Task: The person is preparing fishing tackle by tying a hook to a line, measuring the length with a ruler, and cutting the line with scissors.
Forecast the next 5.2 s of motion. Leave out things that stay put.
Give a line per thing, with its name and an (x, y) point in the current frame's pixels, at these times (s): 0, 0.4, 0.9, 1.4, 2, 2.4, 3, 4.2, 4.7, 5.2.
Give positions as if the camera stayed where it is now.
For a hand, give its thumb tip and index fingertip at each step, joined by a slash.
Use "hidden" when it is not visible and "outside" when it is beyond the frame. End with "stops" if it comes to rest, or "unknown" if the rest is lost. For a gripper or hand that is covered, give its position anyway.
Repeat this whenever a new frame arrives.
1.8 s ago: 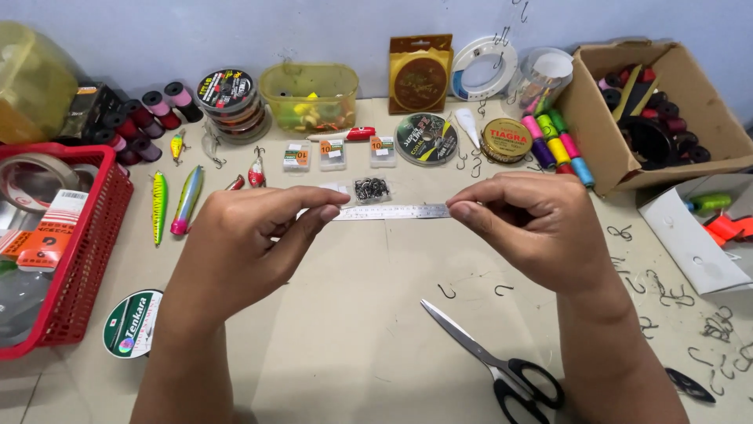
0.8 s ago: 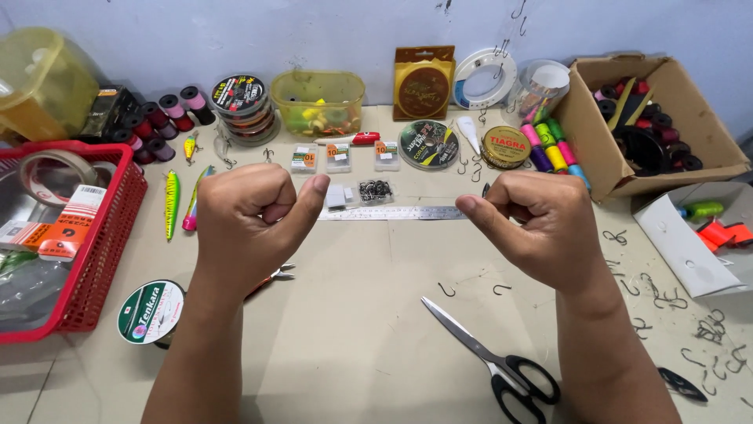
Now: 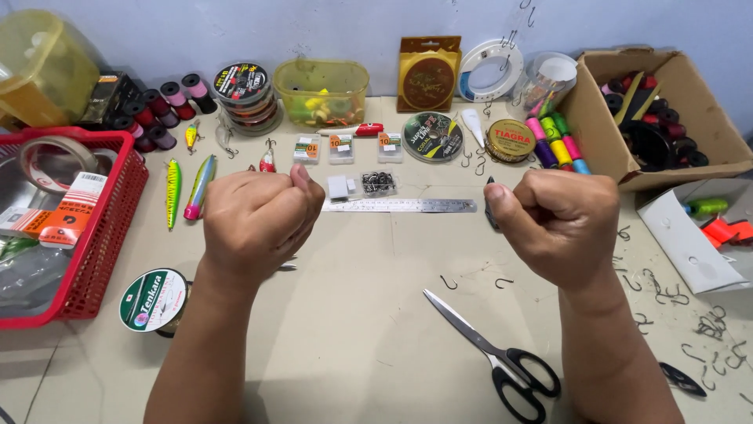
thin clear fishing line: (398, 188) (399, 183) (375, 189) (386, 177) (405, 186) (384, 189) (389, 191) (356, 178) (356, 187) (347, 194)
left hand: (298, 168)/(276, 223) (308, 158)/(284, 220) (276, 146)/(264, 180) (335, 157)/(318, 175) (370, 188)/(371, 185) (335, 166)/(337, 165) (256, 184)/(257, 186) (110, 142)/(153, 171) (116, 158)/(148, 202) (148, 197)/(143, 193)
right hand: (491, 183)/(526, 231) (489, 171)/(526, 221) (444, 185)/(487, 229) (442, 176)/(472, 210) (443, 175)/(435, 181) (443, 214)/(427, 207) (524, 203)/(516, 212) (545, 180)/(546, 181) (556, 180)/(555, 179) (537, 193)/(539, 198)

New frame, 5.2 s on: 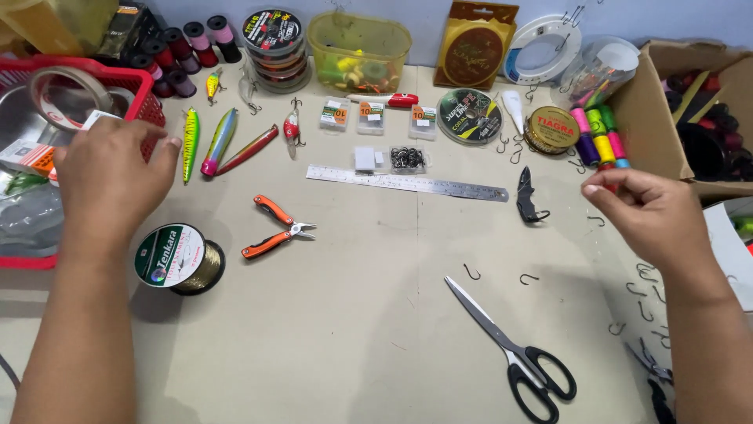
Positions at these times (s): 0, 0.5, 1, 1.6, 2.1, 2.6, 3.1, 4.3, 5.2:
thin clear fishing line: (382, 165) (501, 168) (501, 173) (494, 165) (498, 161) (504, 170) (508, 174) (503, 169) (502, 151)
left hand: (168, 143)/(162, 138) (488, 156)/(487, 154) (495, 172)/(499, 170) (483, 147)/(489, 150) (479, 154)/(480, 156) (493, 169)/(499, 164) (492, 175)/(500, 168) (491, 168)/(496, 161) (496, 150)/(506, 140)
right hand: (588, 187)/(588, 193) (521, 184)/(520, 188) (511, 171)/(505, 166) (509, 172)/(512, 165) (529, 168)/(518, 171) (528, 176)/(510, 141) (539, 171)/(515, 138) (576, 159)/(528, 122) (546, 137)/(490, 137)

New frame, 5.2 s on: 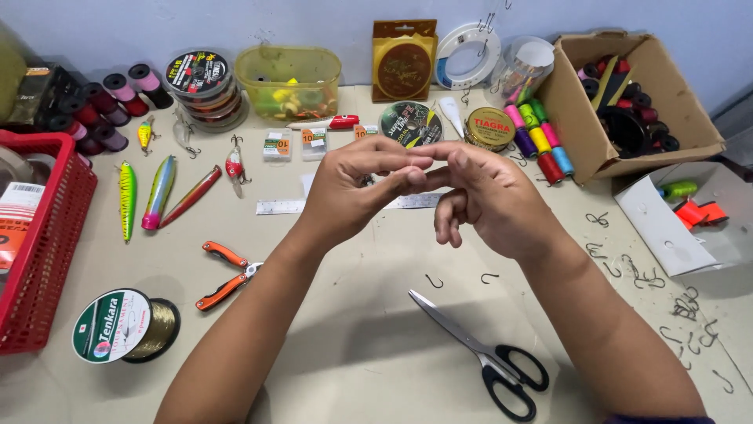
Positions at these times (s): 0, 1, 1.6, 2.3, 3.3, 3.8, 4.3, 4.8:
black-handled scissors: (479, 351) (482, 352) (527, 344) (534, 231) (535, 237) (538, 238) (539, 241) (536, 249)
thin clear fishing line: (426, 172) (395, 151) (373, 134) (422, 184) (428, 188) (432, 189) (434, 190) (438, 193)
left hand: (419, 172)/(428, 160) (383, 144)/(406, 148) (363, 125)/(380, 137) (416, 174)/(436, 194) (424, 181)/(440, 204) (426, 182)/(444, 205) (431, 185)/(444, 206) (435, 188)/(441, 215)
right hand: (458, 156)/(414, 158) (510, 381)/(506, 351) (553, 378)/(527, 318) (575, 253)/(553, 213) (581, 259)/(554, 223) (574, 259)/(553, 224) (576, 262)/(552, 226) (572, 270)/(549, 237)

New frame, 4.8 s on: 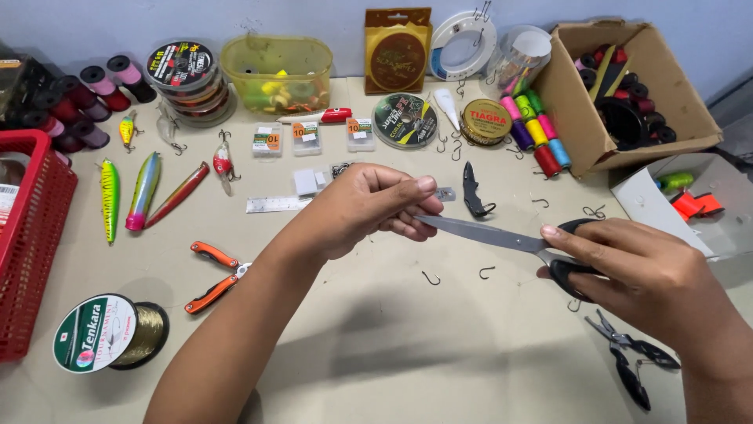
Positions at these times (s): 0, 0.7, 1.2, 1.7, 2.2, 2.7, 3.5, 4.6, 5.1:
black-handled scissors: (535, 246) (562, 332) (554, 323) (573, 377) stops
thin clear fishing line: (434, 190) (349, 147) (347, 151) (373, 195) (395, 200) (416, 236) (434, 226) stops
left hand: (431, 185)/(437, 212) (338, 148)/(354, 126) (349, 149)/(331, 74) (372, 192)/(291, 67) (378, 234)/(337, 112) (390, 283)/(390, 194) (349, 167)/(349, 165) (342, 160)/(352, 157) (341, 155)/(345, 150)
right hand: (571, 266)/(548, 233) (558, 365)/(569, 339) (549, 353)/(560, 323) (500, 255)/(500, 238) (404, 177)/(397, 172) (432, 224)/(424, 223) (443, 222)/(439, 224) (441, 224)/(436, 226) (442, 218)/(435, 220)

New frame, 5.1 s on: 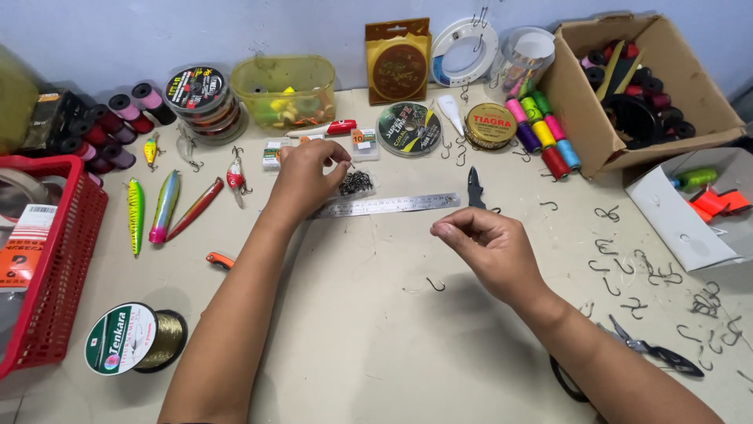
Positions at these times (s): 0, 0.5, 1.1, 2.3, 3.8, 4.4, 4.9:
thin clear fishing line: (433, 230) (414, 147) (383, 139) (391, 150) (410, 152) stops
small dark fishing hook: (352, 166) (372, 119) (378, 135) (390, 148) (405, 153) stops
left hand: (344, 166)/(348, 160) (363, 125)/(365, 117) (363, 136)/(369, 127) (378, 155)/(379, 139) (392, 154)/(398, 149) stops
right hand: (440, 225)/(434, 226) (424, 150)/(422, 148) (390, 134)/(389, 130) (398, 151)/(396, 141) (427, 141)/(425, 139) (421, 149)/(421, 147) (418, 148)/(417, 148)

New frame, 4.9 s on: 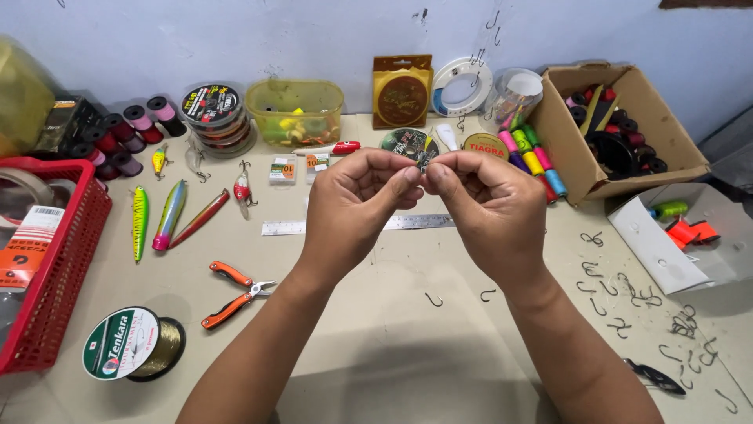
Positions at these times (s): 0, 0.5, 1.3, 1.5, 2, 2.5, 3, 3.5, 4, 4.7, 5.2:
left hand: (412, 173)/(414, 166) (416, 175)/(414, 166) (415, 180)/(416, 176) (406, 172)/(409, 167) (420, 179)/(416, 171) (414, 174)/(405, 142) (411, 173)/(412, 151) (419, 176)/(418, 163) (420, 178)/(420, 164) (423, 181)/(423, 168) (422, 191)/(422, 173)
right hand: (435, 166)/(433, 167) (433, 173)/(434, 150) (452, 156)/(446, 152) (463, 151)/(456, 148) (464, 164)/(454, 138) (454, 173)/(454, 155) (447, 182)/(443, 171) (442, 181)/(442, 176) stops

